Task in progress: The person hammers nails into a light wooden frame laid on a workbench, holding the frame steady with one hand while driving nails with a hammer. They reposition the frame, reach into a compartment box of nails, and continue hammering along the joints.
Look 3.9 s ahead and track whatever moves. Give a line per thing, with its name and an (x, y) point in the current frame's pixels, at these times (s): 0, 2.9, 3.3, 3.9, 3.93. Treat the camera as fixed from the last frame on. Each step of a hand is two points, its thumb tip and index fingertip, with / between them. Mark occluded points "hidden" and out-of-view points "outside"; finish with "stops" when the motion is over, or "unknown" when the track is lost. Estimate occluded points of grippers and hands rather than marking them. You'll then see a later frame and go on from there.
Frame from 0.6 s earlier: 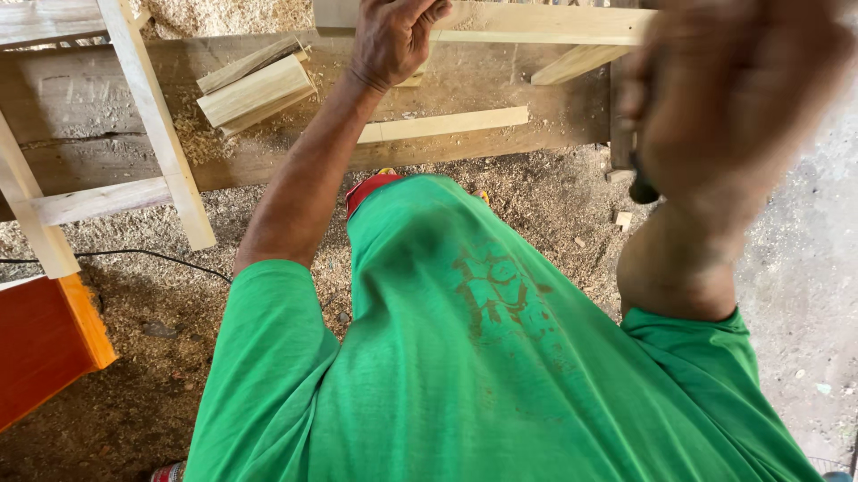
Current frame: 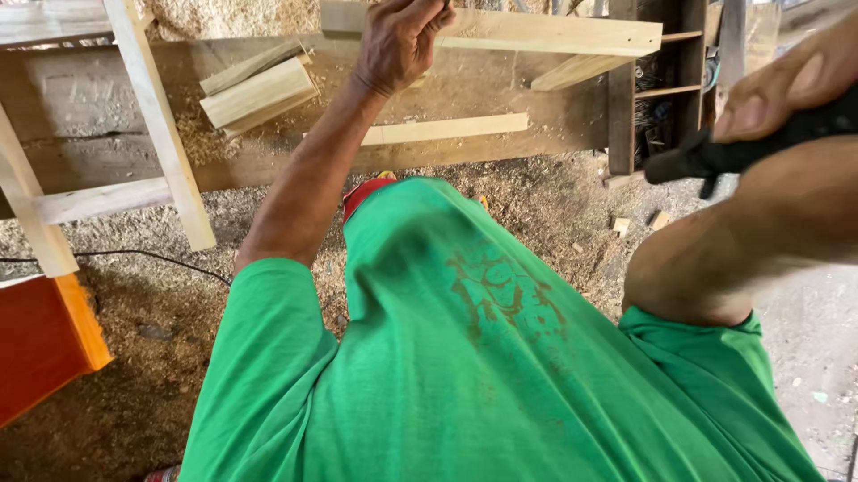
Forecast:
black-handled claw hammer: (764, 141) (679, 76) (618, 156) (585, 94) (571, 141)
left hand: (452, 11)/outside outside stops
right hand: (689, 44)/(668, 63) outside/(672, 12) outside/(590, 21) outside outside

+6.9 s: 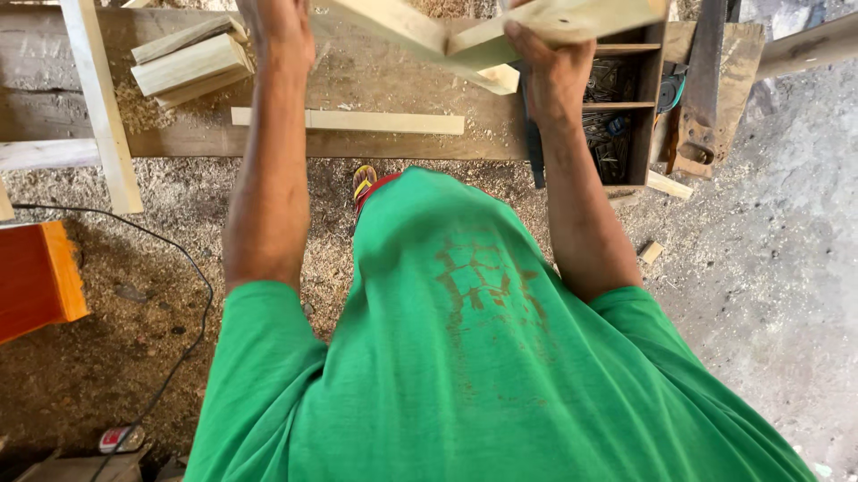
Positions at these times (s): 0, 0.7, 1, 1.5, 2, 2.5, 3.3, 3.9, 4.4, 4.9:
light wooden frame with two crosspieces: (449, 43) (342, 66) (358, 74) stops
long light wooden slat: (349, 120) (349, 120) (349, 120) (349, 120) (349, 120) (349, 120) (349, 120) (394, 63) (389, 36) (384, 25)
left hand: outside (275, 22)/(178, 26) (258, 36)/(194, 9) (375, 84)/(354, 63) (405, 94)/(411, 108) (517, 101)/(506, 98) (472, 145)/(465, 116) unknown
right hand: (506, 42)/(522, 14) (418, 61)/(446, 15) (431, 53)/outside (454, 57)/(496, 2) (439, 145)/(444, 140) (517, 140)/(515, 149) (574, 125)/(582, 134) (448, 145)/(451, 105) (492, 73)/(492, 25) (483, 47)/(478, 3)

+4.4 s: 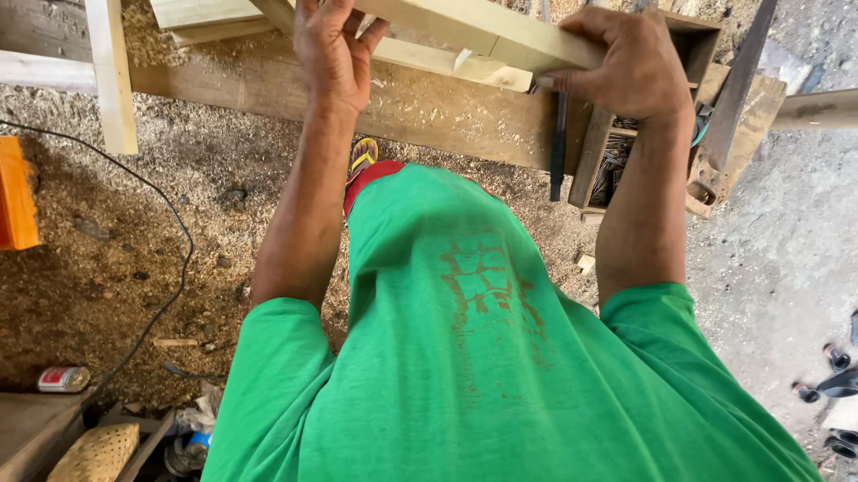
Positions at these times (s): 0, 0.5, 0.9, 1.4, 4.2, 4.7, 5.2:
long light wooden slat: (449, 19) (447, 7) (446, 11) hidden (429, 10) (429, 19) (429, 33)
left hand: outside outside outside (461, 88)/(458, 86) outside (403, 15)/(427, 31) (545, 165)/(553, 159)
right hand: (550, 83)/(561, 34) (547, 54)/(555, 9) (554, 55)/(560, 12) unknown

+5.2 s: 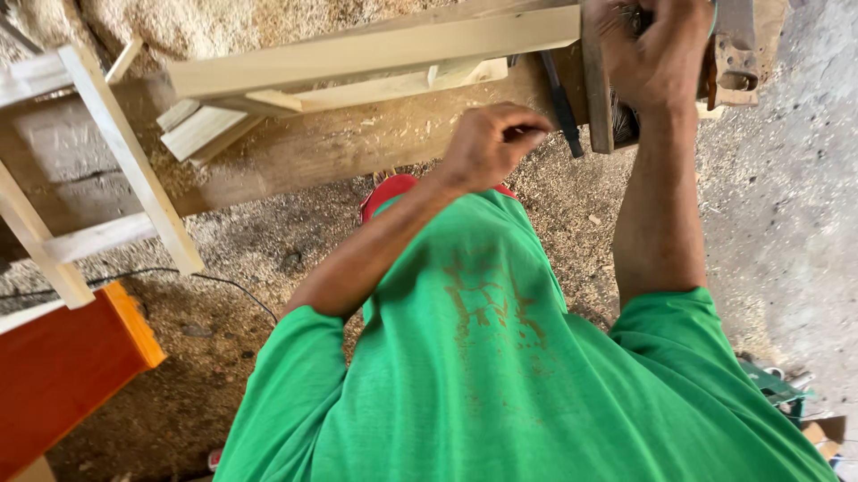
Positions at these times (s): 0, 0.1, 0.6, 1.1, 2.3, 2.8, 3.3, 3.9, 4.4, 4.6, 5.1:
left hand: (541, 133)/(545, 123) (574, 122)/(578, 113) (607, 75)/(601, 74) (605, 56)/(598, 52) (618, 25)/(611, 23) (595, 48)/(592, 37) (628, 30)/(617, 24) (612, 9)/(613, 5) (582, 44)/(585, 45) (564, 50)/(564, 58) (580, 38)/(577, 51)

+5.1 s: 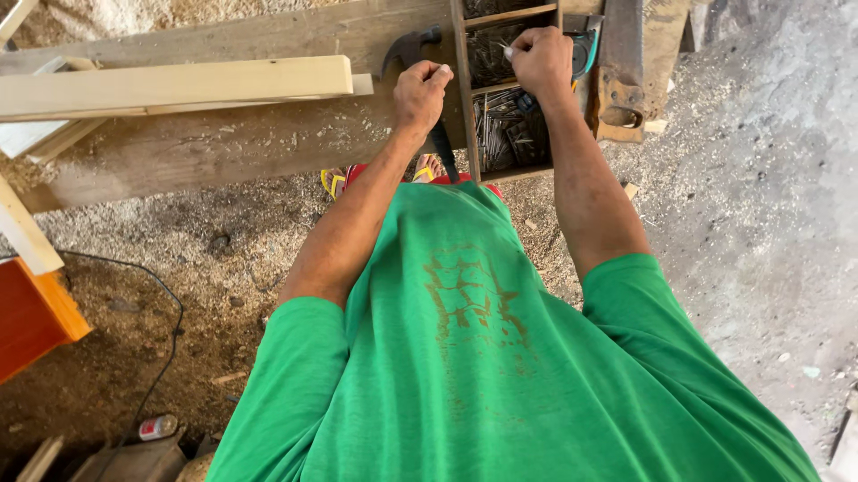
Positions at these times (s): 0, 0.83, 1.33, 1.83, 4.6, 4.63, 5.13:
black-handled claw hammer: (437, 123) (437, 123) (437, 123) (437, 123) (327, 155) (325, 154) (315, 139)
left hand: (453, 54)/(455, 67) (491, 30)/(494, 25) (430, 75)/(434, 103) (459, 72)/(465, 71) unknown
right hand: (498, 35)/(504, 34) (534, 42)/(539, 33) (489, 34)/(498, 28) (490, 26)/(491, 29) (221, 170)/(274, 186) (220, 175)/(274, 190) (246, 157)/(284, 179)

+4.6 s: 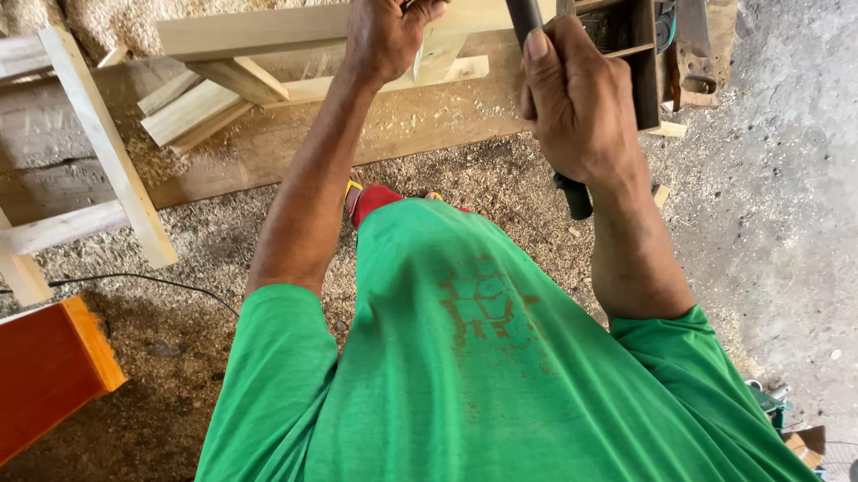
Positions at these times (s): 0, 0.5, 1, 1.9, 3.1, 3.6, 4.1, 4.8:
black-handled claw hammer: (542, 74) (502, 75) (523, 66) (610, 84) (509, 91) (504, 94) stops
long light wooden slat: (351, 23) (351, 23) (351, 23) (351, 23) (351, 26) (348, 30) (343, 33) (335, 37)
left hand: (443, 3)/(439, 3) (450, 5)/(446, 7) (449, 8)/(441, 15) (445, 15)/(451, 10) (421, 21)/(407, 22) (417, 43)/(397, 31) unknown
right hand: (537, 43)/(536, 82) (503, 63)/(509, 96) (536, 64)/(526, 71) (616, 95)/(599, 99) (511, 73)/(508, 103) (498, 72)/(503, 105) stops

